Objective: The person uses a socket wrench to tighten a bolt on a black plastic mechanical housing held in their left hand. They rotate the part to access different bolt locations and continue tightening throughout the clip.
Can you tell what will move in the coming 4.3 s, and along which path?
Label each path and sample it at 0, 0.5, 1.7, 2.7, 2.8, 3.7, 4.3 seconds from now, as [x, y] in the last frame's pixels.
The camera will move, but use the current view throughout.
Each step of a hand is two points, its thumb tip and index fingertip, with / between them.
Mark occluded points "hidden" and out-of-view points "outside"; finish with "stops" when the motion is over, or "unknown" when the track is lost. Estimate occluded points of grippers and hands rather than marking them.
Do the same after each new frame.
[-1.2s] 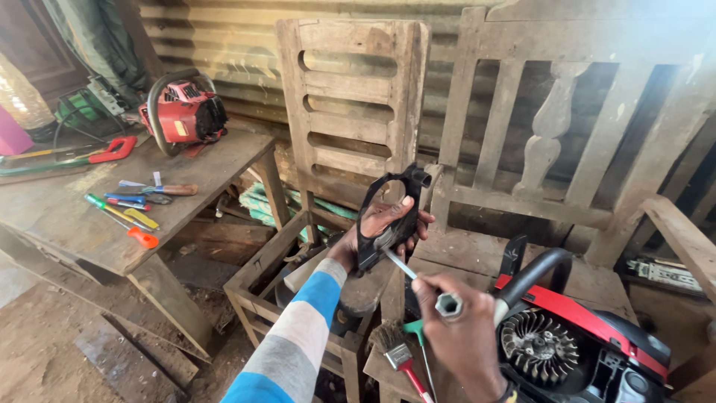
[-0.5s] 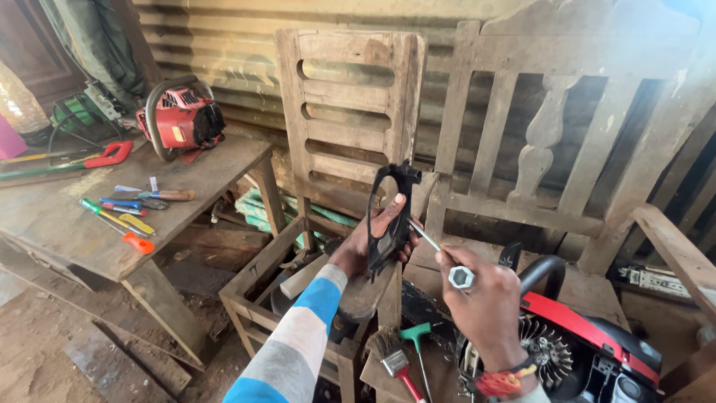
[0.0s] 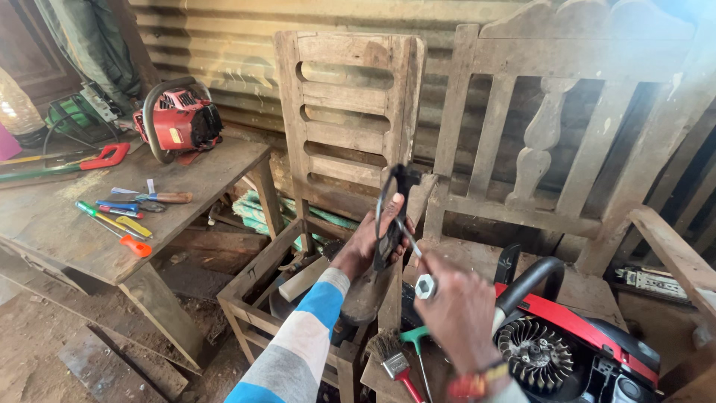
black plastic ring-shaped housing: [393, 216] [388, 213] [401, 220] [404, 250] [404, 255] [419, 229] [407, 222]
metal socket wrench with screwdriver blade: [418, 262] [436, 249] [497, 198] [496, 219] [506, 220] [453, 281] [431, 288]
left hand: [395, 194]/[407, 232] [389, 193]/[413, 234] [415, 207]/[419, 244] [348, 255]/[381, 225] [351, 253]/[378, 228] [396, 261]/[386, 247] [393, 257]/[378, 247]
right hand: [421, 280]/[424, 260] [430, 247]/[430, 240] [456, 208]/[469, 190] [473, 238]/[481, 206] [487, 228]/[500, 203] [450, 283]/[447, 265] [425, 293]/[423, 287]

